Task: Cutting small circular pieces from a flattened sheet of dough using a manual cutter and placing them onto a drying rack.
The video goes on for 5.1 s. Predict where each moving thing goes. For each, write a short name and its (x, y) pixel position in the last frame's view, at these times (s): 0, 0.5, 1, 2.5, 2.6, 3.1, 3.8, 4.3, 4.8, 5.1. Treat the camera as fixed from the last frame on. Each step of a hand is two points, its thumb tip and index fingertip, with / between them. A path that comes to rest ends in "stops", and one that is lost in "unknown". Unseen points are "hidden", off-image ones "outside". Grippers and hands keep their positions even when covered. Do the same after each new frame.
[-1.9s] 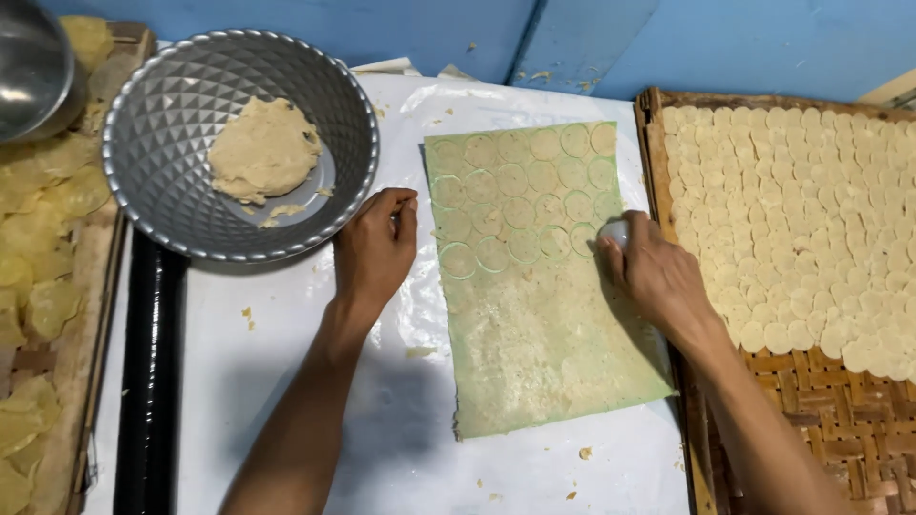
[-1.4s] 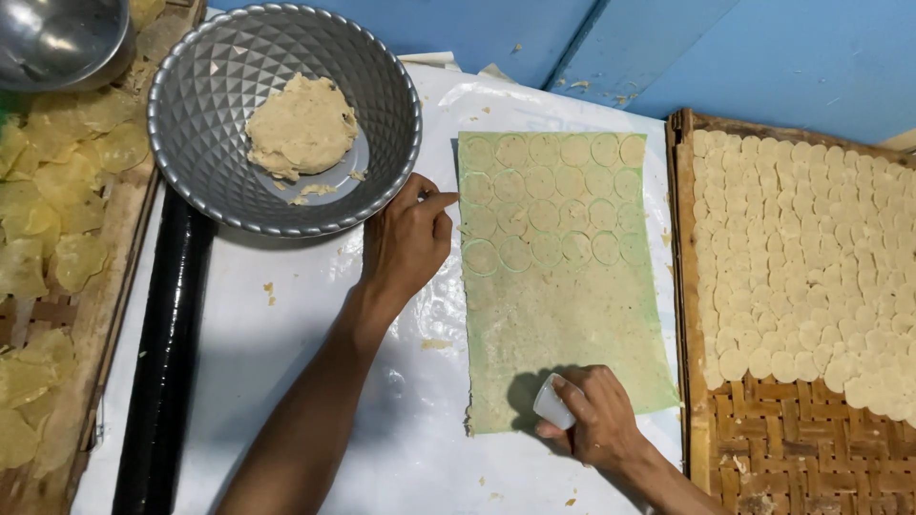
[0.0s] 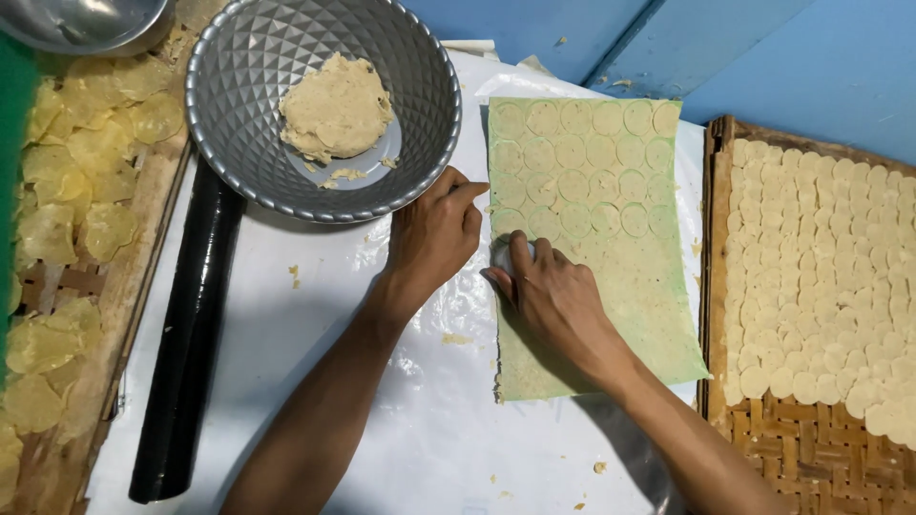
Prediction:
small translucent round cutter: (507, 256) (551, 260) (543, 254) (578, 246) (577, 242) (611, 247) (613, 240) (614, 238) (638, 240) (653, 251)
right hand: (497, 269)/(520, 245) (538, 276)/(555, 244) (528, 270)/(545, 241) (564, 259)/(583, 236) (559, 255)/(583, 237) (603, 260)/(620, 236) (603, 242)/(622, 234) (598, 249)/(619, 237) (630, 253)/(642, 233) (642, 268)/(660, 240)

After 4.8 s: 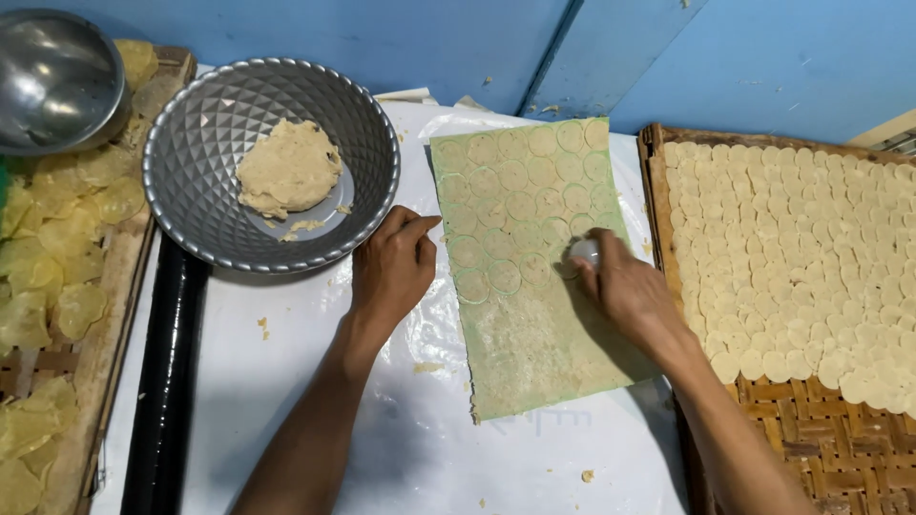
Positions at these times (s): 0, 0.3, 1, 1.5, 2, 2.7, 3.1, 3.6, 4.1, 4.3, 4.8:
small translucent round cutter: (584, 253) (601, 261) (591, 254) (635, 260) (622, 252) (626, 259) (556, 354) (475, 309) (466, 303) (464, 302) (503, 302)
right hand: (577, 266)/(587, 246) (592, 278)/(606, 251) (577, 262)/(597, 252) (633, 267)/(644, 248) (607, 262)/(629, 253) (612, 265)/(635, 254) (549, 366)/(563, 335) (463, 327)/(480, 292) (452, 322)/(474, 290) (454, 319)/(470, 288) (494, 317)/(510, 287)

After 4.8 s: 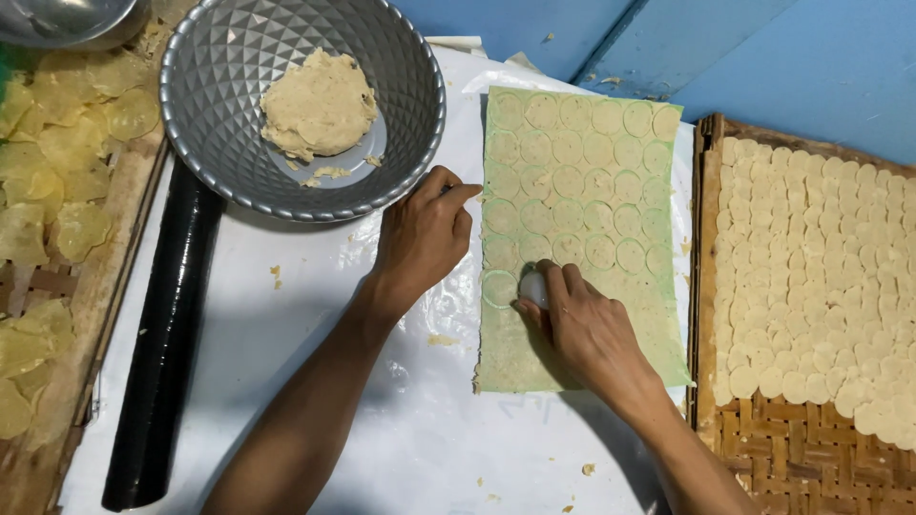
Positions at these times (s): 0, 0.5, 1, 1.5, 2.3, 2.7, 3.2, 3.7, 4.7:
small translucent round cutter: (534, 288) (533, 276) (567, 276) (569, 282) (605, 277) (606, 286) (605, 279) (650, 286) (627, 284)
right hand: (523, 304)/(542, 272) (516, 290)/(541, 265) (559, 295)/(576, 269) (551, 291)/(578, 272) (597, 289)/(612, 267) (592, 296)/(612, 271) (591, 290)/(614, 271) (636, 297)/(658, 271) (608, 291)/(630, 280)

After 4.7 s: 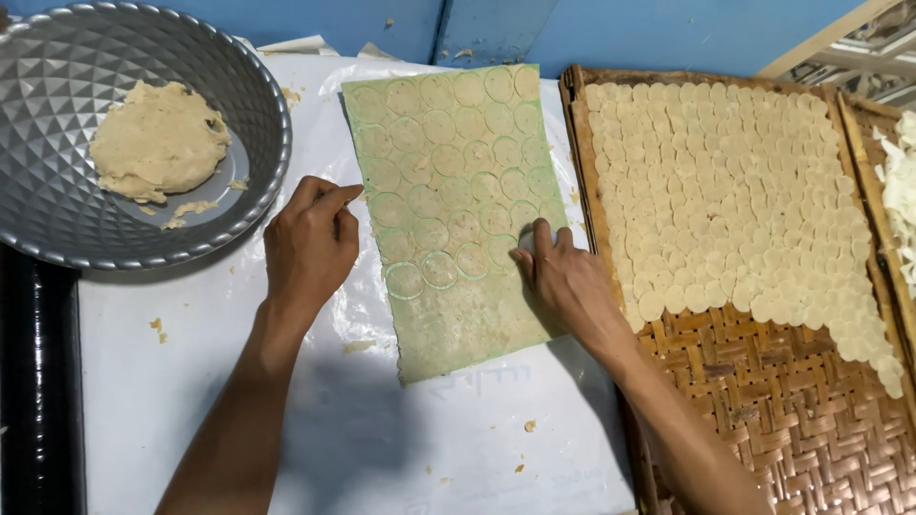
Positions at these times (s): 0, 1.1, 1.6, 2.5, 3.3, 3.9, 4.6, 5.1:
small translucent round cutter: (532, 240) (566, 239) (567, 236) (469, 382) (404, 291) (413, 290) (399, 330) (401, 324)
flattened dough sheet in green plastic: (464, 219) (464, 219) (464, 219) (473, 202) stops
right hand: (515, 251)/(536, 235) (553, 246)/(577, 235) (552, 246)/(579, 241) (465, 404)/(468, 363) (392, 307)/(417, 277) (401, 306)/(418, 272) (389, 349)/(409, 311) (394, 347)/(410, 310)

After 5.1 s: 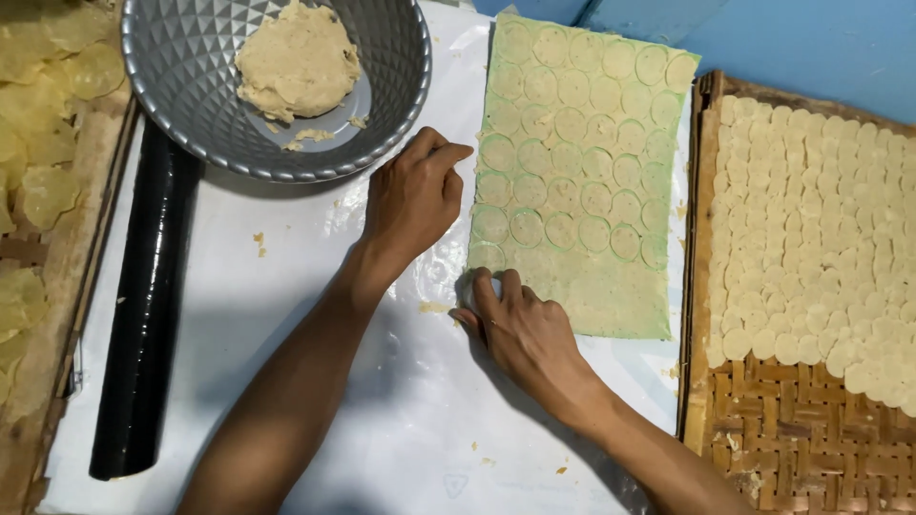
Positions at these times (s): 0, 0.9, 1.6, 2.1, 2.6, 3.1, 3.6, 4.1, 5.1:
small translucent round cutter: (474, 290) (516, 263) (565, 263) (548, 259) (553, 260) (561, 270) (566, 274) (554, 268) (618, 292)
left hand: (443, 172)/(467, 156) (443, 173)/(467, 156) (442, 171)/(466, 155) (438, 169)/(464, 155) (437, 171)/(462, 155) (444, 172)/(472, 149) (461, 173)/(481, 126) (438, 187)/(458, 148) (449, 189)/(468, 165)
right hand: (463, 311)/(484, 279) (501, 282)/(522, 247) (551, 279)/(571, 246) (533, 273)/(556, 246) (536, 273)/(559, 246) (538, 284)/(570, 259) (540, 285)/(575, 260) (536, 286)/(562, 256) (604, 309)/(620, 272)

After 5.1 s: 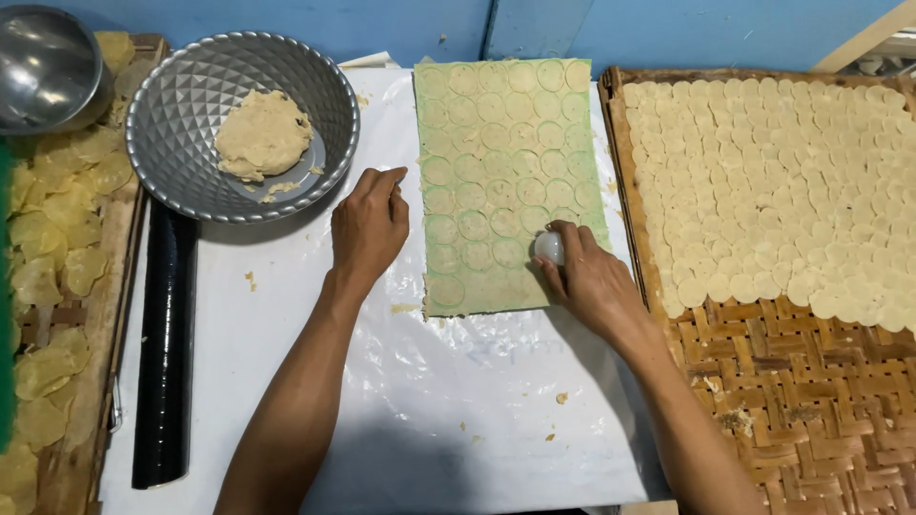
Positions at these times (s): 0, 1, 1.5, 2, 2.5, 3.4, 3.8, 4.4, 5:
small translucent round cutter: (550, 248) (534, 249) (578, 256) (557, 253) (614, 244) (591, 251) (500, 290) (461, 293) (487, 297)
right hand: (539, 263)/(550, 232) (520, 262)/(538, 244) (565, 268)/(579, 241) (541, 261)/(563, 252) (602, 248)/(624, 234) (575, 258)/(603, 248) (489, 309)/(501, 273) (448, 310)/(467, 281) (477, 304)/(497, 277)

